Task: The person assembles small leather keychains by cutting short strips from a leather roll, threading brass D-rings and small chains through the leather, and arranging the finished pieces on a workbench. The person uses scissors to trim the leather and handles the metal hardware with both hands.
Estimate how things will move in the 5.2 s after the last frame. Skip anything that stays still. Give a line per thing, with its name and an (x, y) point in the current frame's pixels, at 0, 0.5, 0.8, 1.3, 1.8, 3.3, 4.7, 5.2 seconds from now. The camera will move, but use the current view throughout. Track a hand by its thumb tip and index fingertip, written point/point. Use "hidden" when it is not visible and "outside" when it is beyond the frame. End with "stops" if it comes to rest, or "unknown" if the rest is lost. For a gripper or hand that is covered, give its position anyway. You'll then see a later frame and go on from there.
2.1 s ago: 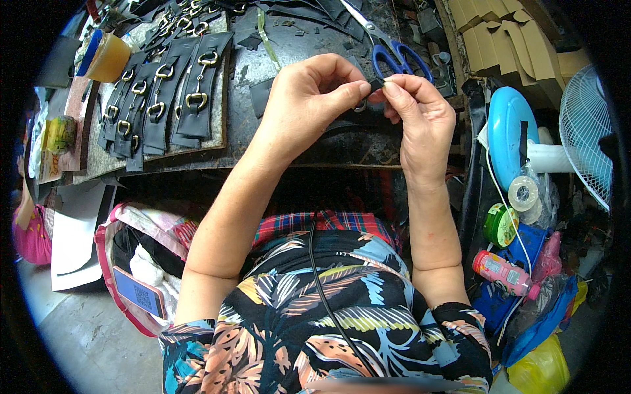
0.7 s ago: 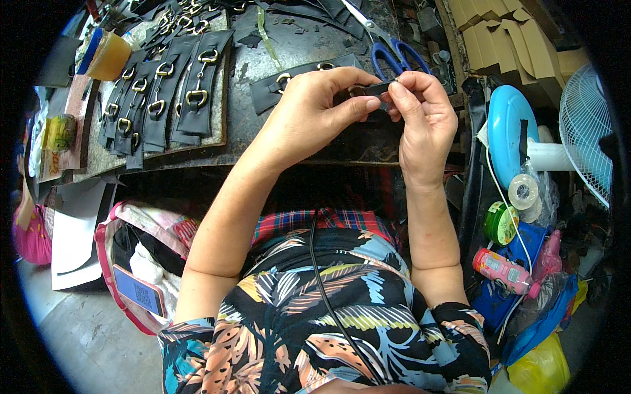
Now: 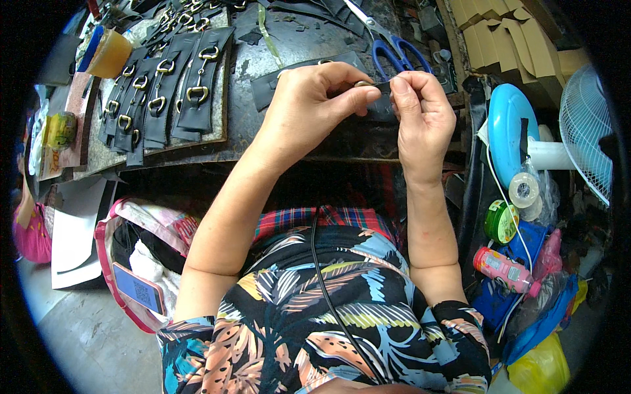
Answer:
black leather strap with brass horsebit: (367, 94) (343, 108) (345, 114) (345, 115) (311, 121) (301, 128) (335, 111) (366, 110)
left hand: (369, 91)/(367, 89) (290, 84)/(298, 63) (296, 124)/(297, 115) (303, 128)/(304, 112) (285, 130)/(294, 116) (278, 132)/(284, 117) (289, 143)/(294, 129) (352, 125)/(359, 105)
right hand: (390, 78)/(388, 83) (388, 102)/(395, 104) (388, 106)/(399, 111) (384, 112)/(401, 112) (322, 130)/(320, 109) (323, 134)/(314, 118) (356, 109)/(359, 87) (393, 113)/(401, 100)

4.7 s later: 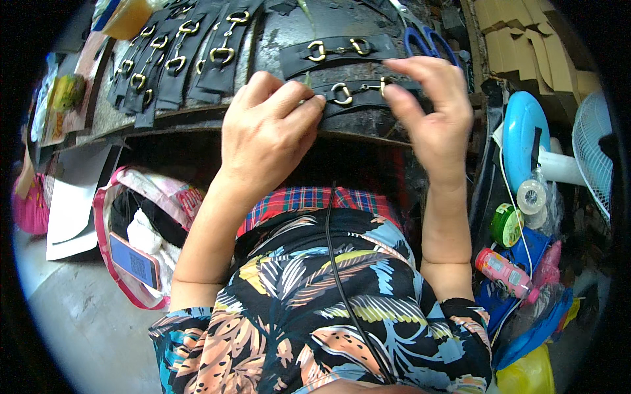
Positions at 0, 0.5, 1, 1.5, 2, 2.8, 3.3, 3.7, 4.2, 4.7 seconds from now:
black leather strap with brass horsebit: (363, 90) (393, 93) (390, 91) (385, 73) (387, 50) (386, 34) (386, 35) (389, 41) (388, 44) (394, 40)
left hand: (312, 117)/(319, 102) (377, 107)/(387, 87) (381, 101)/(391, 76) (413, 58)/(398, 44) (375, 2)/(380, 15) (375, 19)/(378, 15) (378, 13)/(380, 13) (381, 30)/(379, 17) (384, 31)/(381, 22) (385, 31)/(379, 15)
right hand: (385, 90)/(390, 69) (418, 101)/(427, 89) (411, 107)/(422, 93) (423, 64)/(438, 46) (383, 17)/(388, 10) (384, 24)/(392, 24) (378, 23)/(380, 19) (381, 24)/(387, 30) (380, 22)/(386, 29) (398, 15)/(392, 26)

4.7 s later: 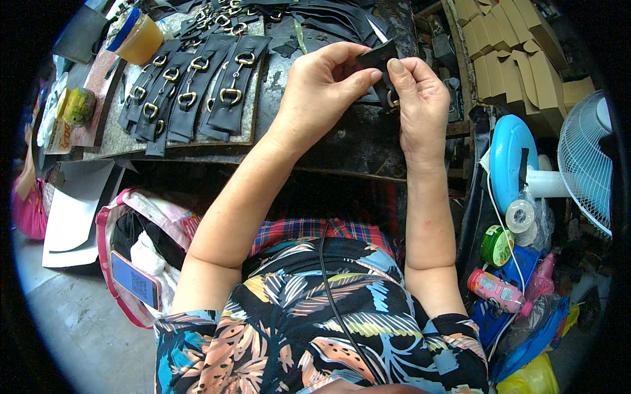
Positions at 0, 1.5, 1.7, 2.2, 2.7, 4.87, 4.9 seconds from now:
black leather strap with brass horsebit: (385, 83) (379, 73) (370, 74) (349, 94) (350, 99) (352, 125) (353, 125)
blue-handled scissors: (382, 35) (382, 35) (382, 35) (382, 35) (382, 35) (370, 210) (369, 211)
left hand: (377, 75)/(371, 58) (366, 65)/(362, 49) (357, 72)/(358, 70) (342, 95)/(347, 97) (341, 104)/(349, 101) (314, 123)/(317, 120) (314, 122)/(317, 120)
right hand: (389, 59)/(383, 69) (370, 68)/(377, 68) (367, 79)/(381, 72) (353, 109)/(361, 99) (353, 106)/(358, 96) (394, 244)/(378, 235) (397, 242)/(378, 236)

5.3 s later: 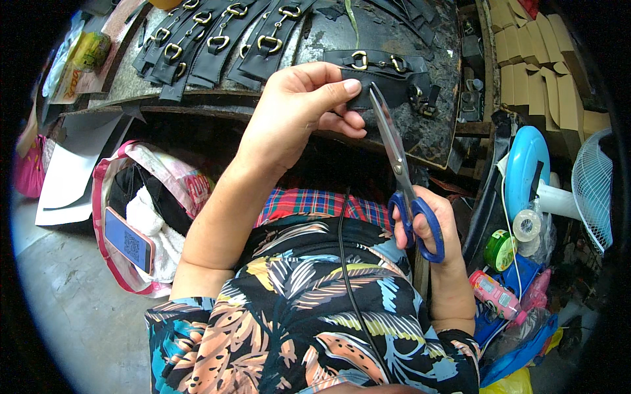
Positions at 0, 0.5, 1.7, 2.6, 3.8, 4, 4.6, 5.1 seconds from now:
black leather strap with brass horsebit: (393, 94) (393, 93) (396, 91) (382, 85) (392, 87) (394, 84) (397, 81) (401, 85)
blue-handled scissors: (405, 182) (395, 179) (436, 66) stops
left hand: (356, 82)/(353, 88) (356, 81)/(354, 86) (355, 80)/(352, 70) (364, 60)/(371, 52) (379, 85)/(379, 68) (375, 94)/(371, 80) (381, 74)/(391, 72) (393, 62)/(396, 71)
right hand: (408, 220)/(394, 214) (404, 209)/(387, 211) (435, 109)/(446, 102) (393, 88)/(391, 74) (382, 102)/(389, 92) (381, 93)/(392, 86) (394, 75)/(399, 84) (406, 77)/(401, 82)

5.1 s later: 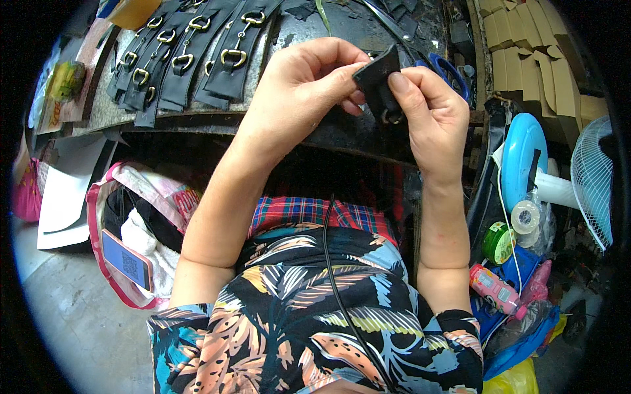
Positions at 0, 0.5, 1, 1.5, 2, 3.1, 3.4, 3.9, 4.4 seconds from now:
black leather strap with brass horsebit: (381, 87) (380, 86) (383, 88) (385, 127) (378, 123) (380, 137) (382, 131) (388, 137) (368, 124)
left hand: (368, 63)/(374, 71) (372, 82)/(366, 60) (369, 89)/(385, 63) (378, 107)/(396, 85) (365, 134)/(368, 128) (361, 159)/(388, 140) (364, 155)/(392, 137) (355, 158)/(383, 125) (319, 124)/(342, 93)
right hand: (385, 77)/(382, 82) (378, 80)/(379, 77) (387, 92)/(383, 84) (403, 123)/(403, 119) (385, 132)/(399, 120) (419, 135)/(422, 131) (400, 138)/(413, 136) (408, 131)/(425, 144) (414, 135)/(431, 143)

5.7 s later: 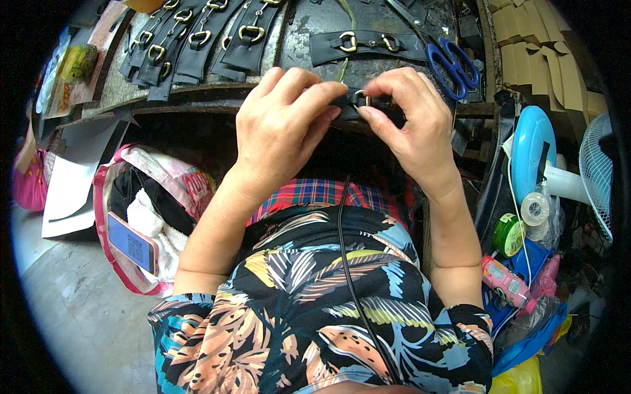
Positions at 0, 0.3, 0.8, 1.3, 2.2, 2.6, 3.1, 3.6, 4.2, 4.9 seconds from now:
black leather strap with brass horsebit: (350, 102) (349, 107) (392, 108) (404, 111) (398, 109) (385, 108) (382, 111) (381, 102) (377, 94) (377, 94)
left hand: (331, 110)/(337, 95) (329, 110)/(340, 95) (378, 125)/(393, 101) (400, 122)/(407, 100) (382, 123)/(395, 104) (362, 120)/(376, 98) (321, 93)/(330, 65) (335, 120)/(354, 88) (345, 88)/(342, 50) (326, 85)/(324, 52)
right hand: (365, 109)/(370, 91) (355, 115)/(359, 92) (449, 122)/(451, 118) (428, 122)/(434, 106) (426, 125)/(429, 116) (426, 125)/(438, 120) (433, 120)/(443, 109) (409, 124)/(417, 103) (387, 69)/(385, 51) (415, 68)/(410, 50)

